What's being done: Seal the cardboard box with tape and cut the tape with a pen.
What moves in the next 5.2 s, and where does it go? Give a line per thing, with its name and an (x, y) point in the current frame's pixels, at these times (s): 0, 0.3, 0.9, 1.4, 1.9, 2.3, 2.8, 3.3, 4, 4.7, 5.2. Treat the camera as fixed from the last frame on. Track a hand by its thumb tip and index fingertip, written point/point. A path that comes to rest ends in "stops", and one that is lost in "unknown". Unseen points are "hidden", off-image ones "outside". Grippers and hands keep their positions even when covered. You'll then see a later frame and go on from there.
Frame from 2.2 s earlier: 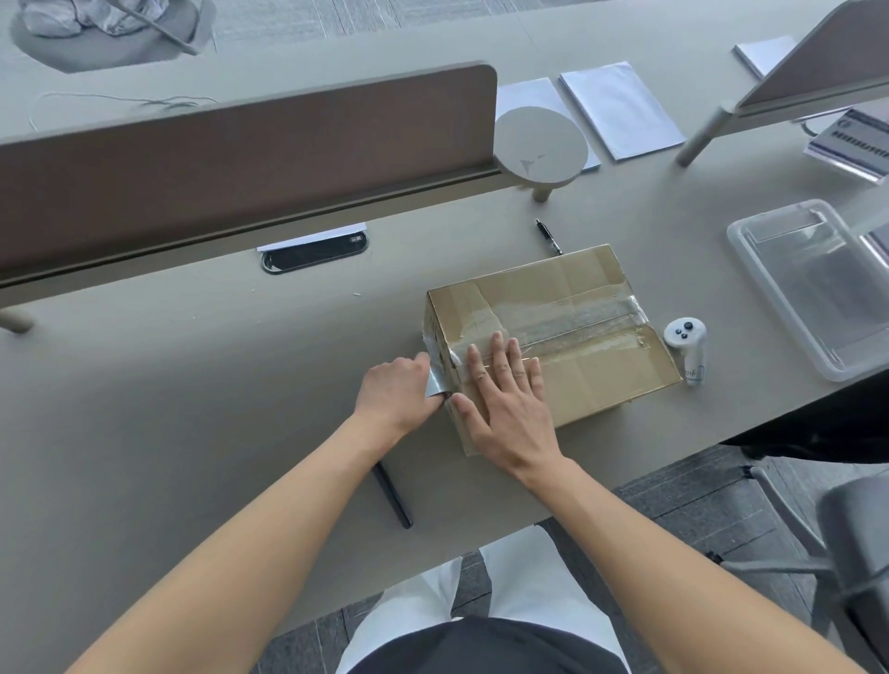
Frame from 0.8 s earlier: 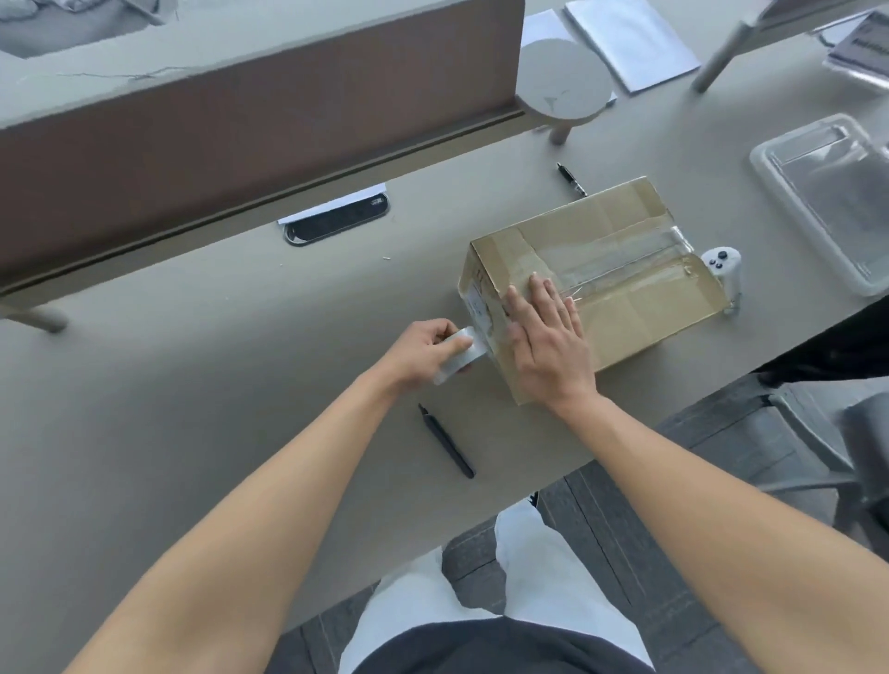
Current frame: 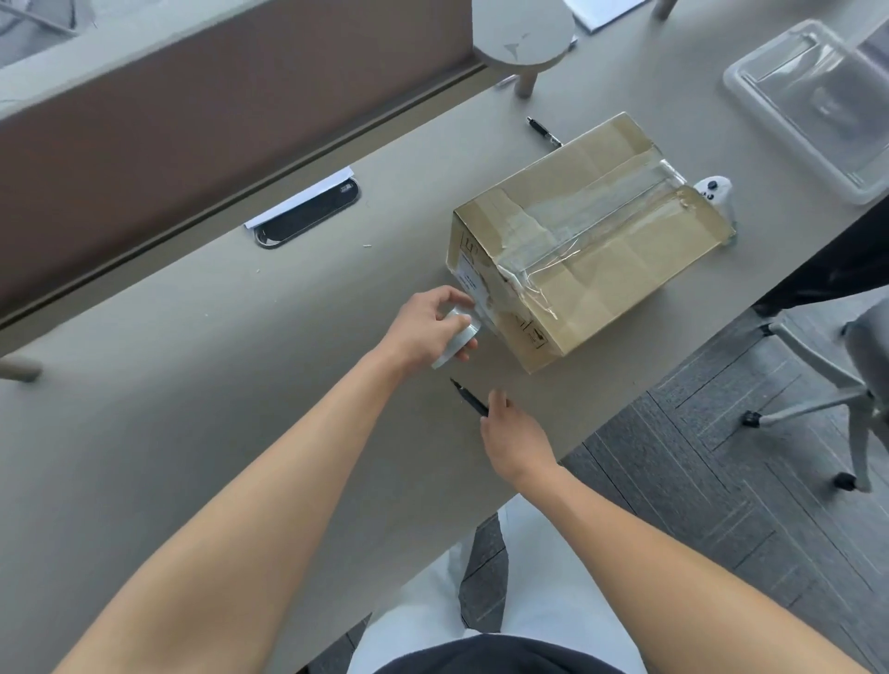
roll of clear tape: (454, 338) (454, 340) (462, 346) (471, 341) (470, 338) (466, 333) (434, 358) (429, 360) (397, 377) stops
black pen: (478, 404) (531, 382) (517, 309) (512, 281) (503, 294) (513, 286) (527, 275) (505, 246) (494, 256) (495, 355) (487, 401)
left hand: (465, 317)/(473, 309) (471, 309)/(471, 314) (471, 311)/(472, 317) (478, 308)/(480, 313) (476, 305)/(480, 309) (473, 307)/(477, 311) (435, 323)/(437, 326) (419, 342)/(428, 342) (425, 391)/(429, 347) (419, 389)/(412, 357) (416, 407)/(403, 388)
right hand: (493, 418)/(496, 404) (539, 392)/(543, 395) (536, 311)/(535, 320) (548, 310)/(532, 303) (537, 312)/(522, 288) (525, 304)/(511, 287) (531, 282)/(539, 290) (493, 271)/(512, 225) (505, 281)/(514, 245) (499, 365)/(504, 353) (486, 409)/(497, 401)

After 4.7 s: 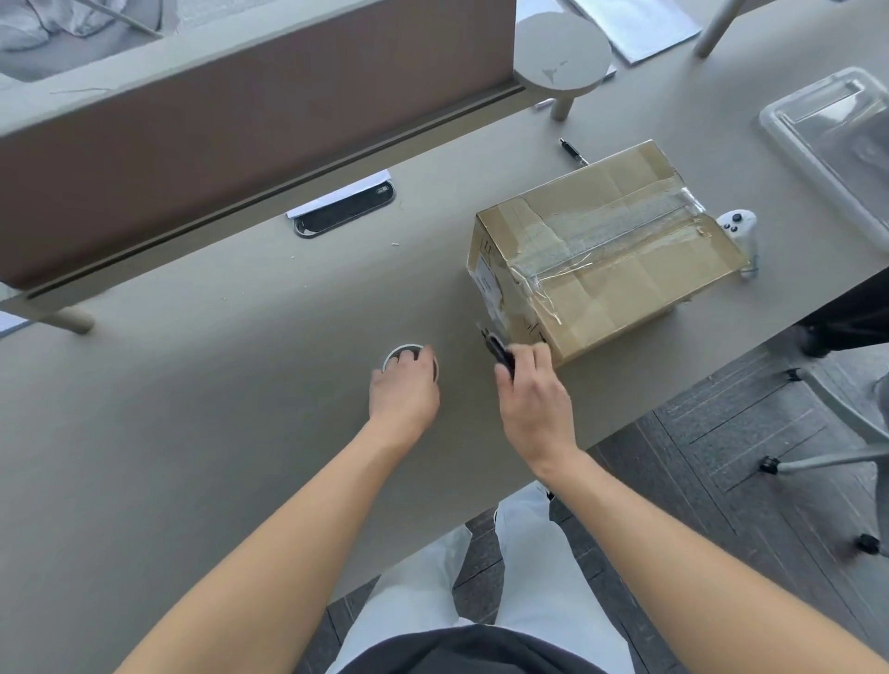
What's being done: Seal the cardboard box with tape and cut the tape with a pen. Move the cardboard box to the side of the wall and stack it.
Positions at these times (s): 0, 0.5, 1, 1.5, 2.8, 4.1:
taped cardboard box: (601, 250) (601, 250) (601, 250) (597, 257) (593, 256) (568, 287)
black pen: (500, 353) (491, 400) (509, 424) (509, 424) hidden hidden
left hand: (426, 380)/(424, 350) (421, 395)/(411, 377) (497, 307)/(486, 309) (554, 253)/(513, 283) (548, 257)/(516, 284) (516, 339)/(493, 357)
right hand: (503, 363)/(510, 353) (489, 408)/(501, 402) (587, 329)/(590, 347) (683, 214)/(705, 210) (689, 188)/(672, 219) (650, 175)/(629, 209)

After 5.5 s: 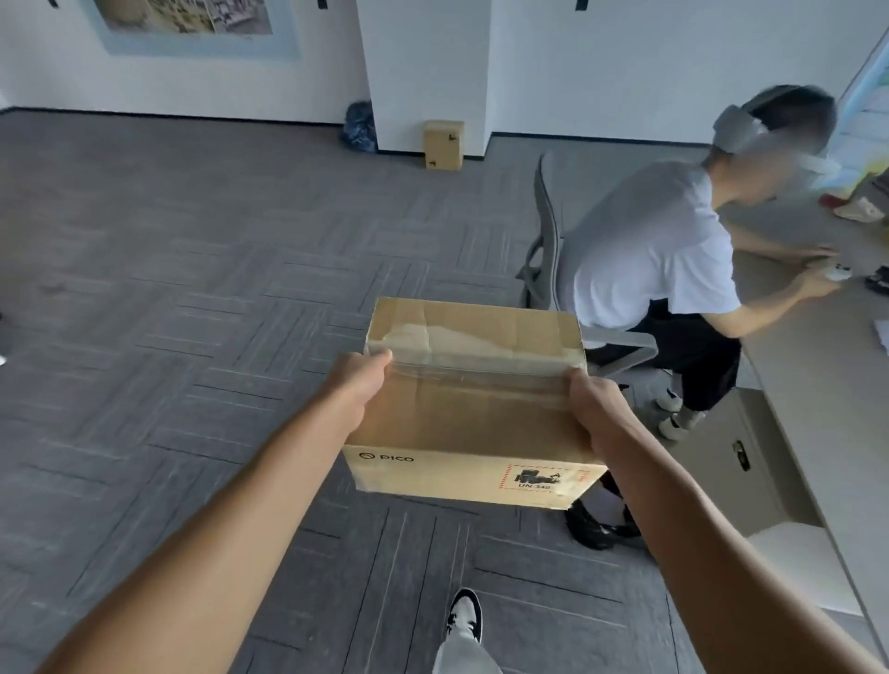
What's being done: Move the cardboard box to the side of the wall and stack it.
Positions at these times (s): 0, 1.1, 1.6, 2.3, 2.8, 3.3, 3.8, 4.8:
taped cardboard box: (475, 396) (358, 137) (376, 81) (384, 48) (407, 40) (422, 46) (430, 70) (442, 109)
left hand: (386, 350)/(385, 368) (316, 115)/(316, 125) (344, 65)/(345, 71) (361, 35)/(360, 40) (387, 28)/(387, 35) (404, 39)/(404, 46) (415, 64)/(413, 72) (428, 103)/(428, 107)
right hand: (573, 368)/(564, 393) (402, 122)/(402, 145) (410, 71)/(408, 90) (411, 37)/(409, 53) (430, 34)/(427, 45) (442, 39)/(439, 49) (449, 66)/(446, 73) (457, 103)/(459, 109)

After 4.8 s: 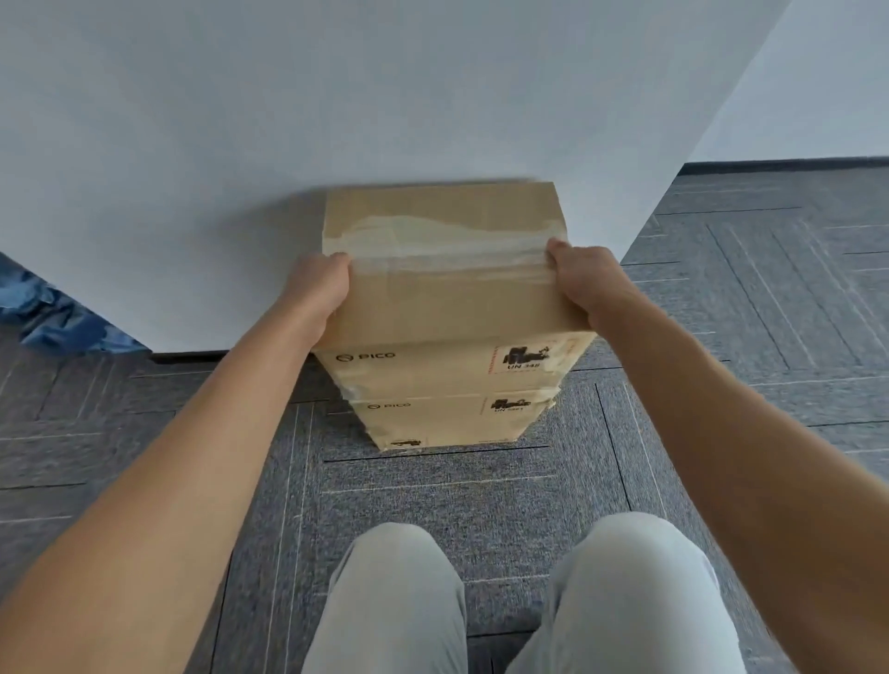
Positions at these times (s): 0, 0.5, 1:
left hand: (343, 256)/(350, 272) (340, 256)/(341, 270) (372, 263)/(328, 244)

